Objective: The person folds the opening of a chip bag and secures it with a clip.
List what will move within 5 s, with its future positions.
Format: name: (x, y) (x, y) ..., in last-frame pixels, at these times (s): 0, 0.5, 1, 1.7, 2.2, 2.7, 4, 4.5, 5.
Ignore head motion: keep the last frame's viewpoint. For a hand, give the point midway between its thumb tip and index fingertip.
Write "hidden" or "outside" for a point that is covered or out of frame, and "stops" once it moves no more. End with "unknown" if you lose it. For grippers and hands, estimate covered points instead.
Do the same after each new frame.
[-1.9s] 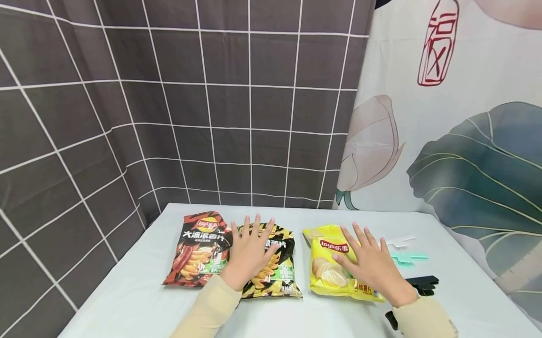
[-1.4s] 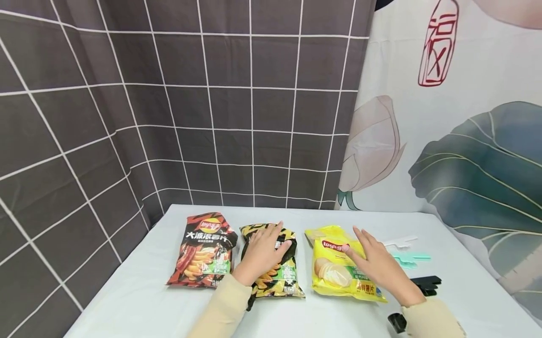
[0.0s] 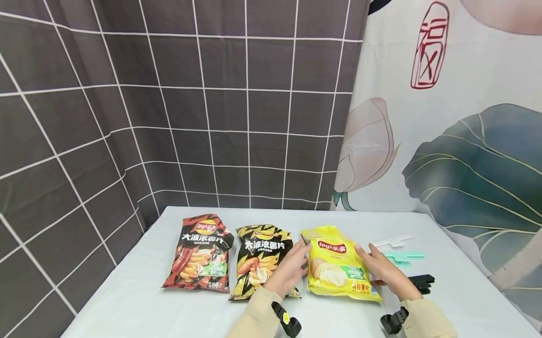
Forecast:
yellow Lay's chip bag: (335, 264) (336, 264) (336, 264) (337, 266) (331, 269) (318, 277) (291, 285) stops
left hand: (311, 243) (315, 250) (321, 253) (322, 256) (314, 261) (299, 271) (270, 284) (267, 281) (257, 269)
right hand: (368, 247) (362, 256) (360, 256) (361, 259) (355, 263) (342, 272) (317, 282) (313, 281) (317, 274)

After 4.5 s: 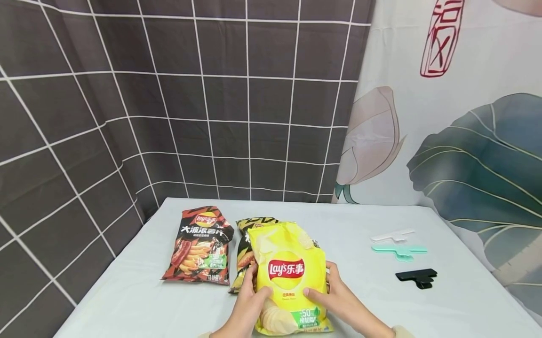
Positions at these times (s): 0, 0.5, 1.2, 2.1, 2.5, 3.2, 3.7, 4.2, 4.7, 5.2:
left hand: (267, 275) (257, 263) (252, 235) (280, 224) (287, 225) (286, 227) stops
right hand: (314, 276) (318, 269) (323, 257) (317, 249) (314, 248) (314, 251) (313, 251) (314, 251) (314, 253) (314, 256)

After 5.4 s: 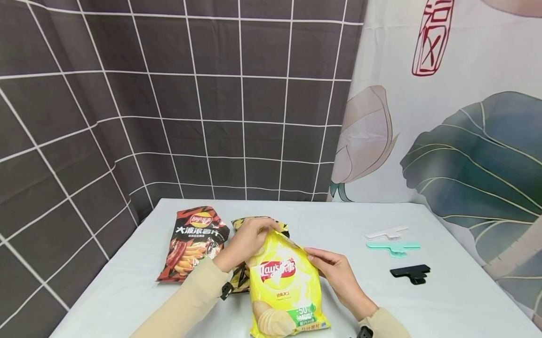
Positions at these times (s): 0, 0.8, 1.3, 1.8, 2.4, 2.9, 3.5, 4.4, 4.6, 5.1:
left hand: (280, 231) (278, 235) (278, 237) (280, 241) stops
right hand: (310, 255) (310, 258) (309, 259) (307, 259) (308, 259) (308, 261) (308, 263) (346, 256) (357, 252) (382, 252)

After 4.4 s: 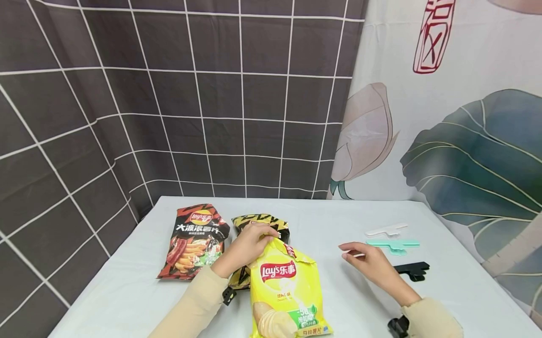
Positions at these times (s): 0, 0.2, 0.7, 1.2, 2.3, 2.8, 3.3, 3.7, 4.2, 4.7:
mint green bag clip: (395, 245) (395, 245) (395, 245) (392, 245) (393, 246) (394, 247) (390, 240) (384, 237) (365, 234) (345, 235)
right hand: (346, 253) (357, 250) (382, 250) (396, 252) (397, 256) (400, 250) (398, 243) (391, 239) (370, 234) (350, 233)

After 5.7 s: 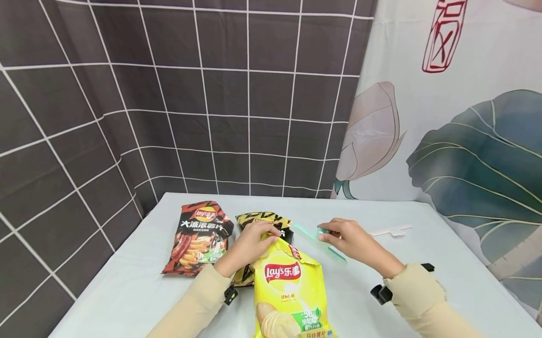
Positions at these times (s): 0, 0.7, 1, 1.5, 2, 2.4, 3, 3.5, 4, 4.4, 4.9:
mint green bag clip: (320, 240) (314, 245) (313, 246) (307, 249) (304, 251) (301, 253) (300, 255) (301, 257) (300, 257) (301, 256) (305, 256)
right hand: (323, 236) (317, 239) (314, 239) (309, 241) (305, 242) (302, 243) (299, 244) (299, 245) (299, 245) (300, 245) (305, 245)

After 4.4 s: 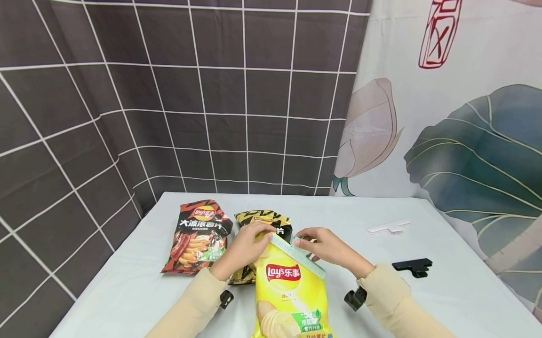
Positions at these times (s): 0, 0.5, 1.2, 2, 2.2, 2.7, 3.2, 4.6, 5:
yellow Lay's chip bag: (290, 287) (292, 285) (298, 280) (300, 284) (300, 284) (303, 284) (313, 283) (334, 256) (334, 251)
mint green bag clip: (300, 253) (304, 253) (310, 248) (314, 251) (314, 252) (316, 253) (322, 251) (341, 224) (341, 221)
left hand: (278, 233) (275, 231) (269, 223) (268, 225) (268, 227) (273, 233) (283, 239) (308, 227) (310, 228)
right hand: (298, 243) (303, 243) (312, 237) (317, 245) (323, 260) (326, 274) (332, 268) (354, 244) (355, 240)

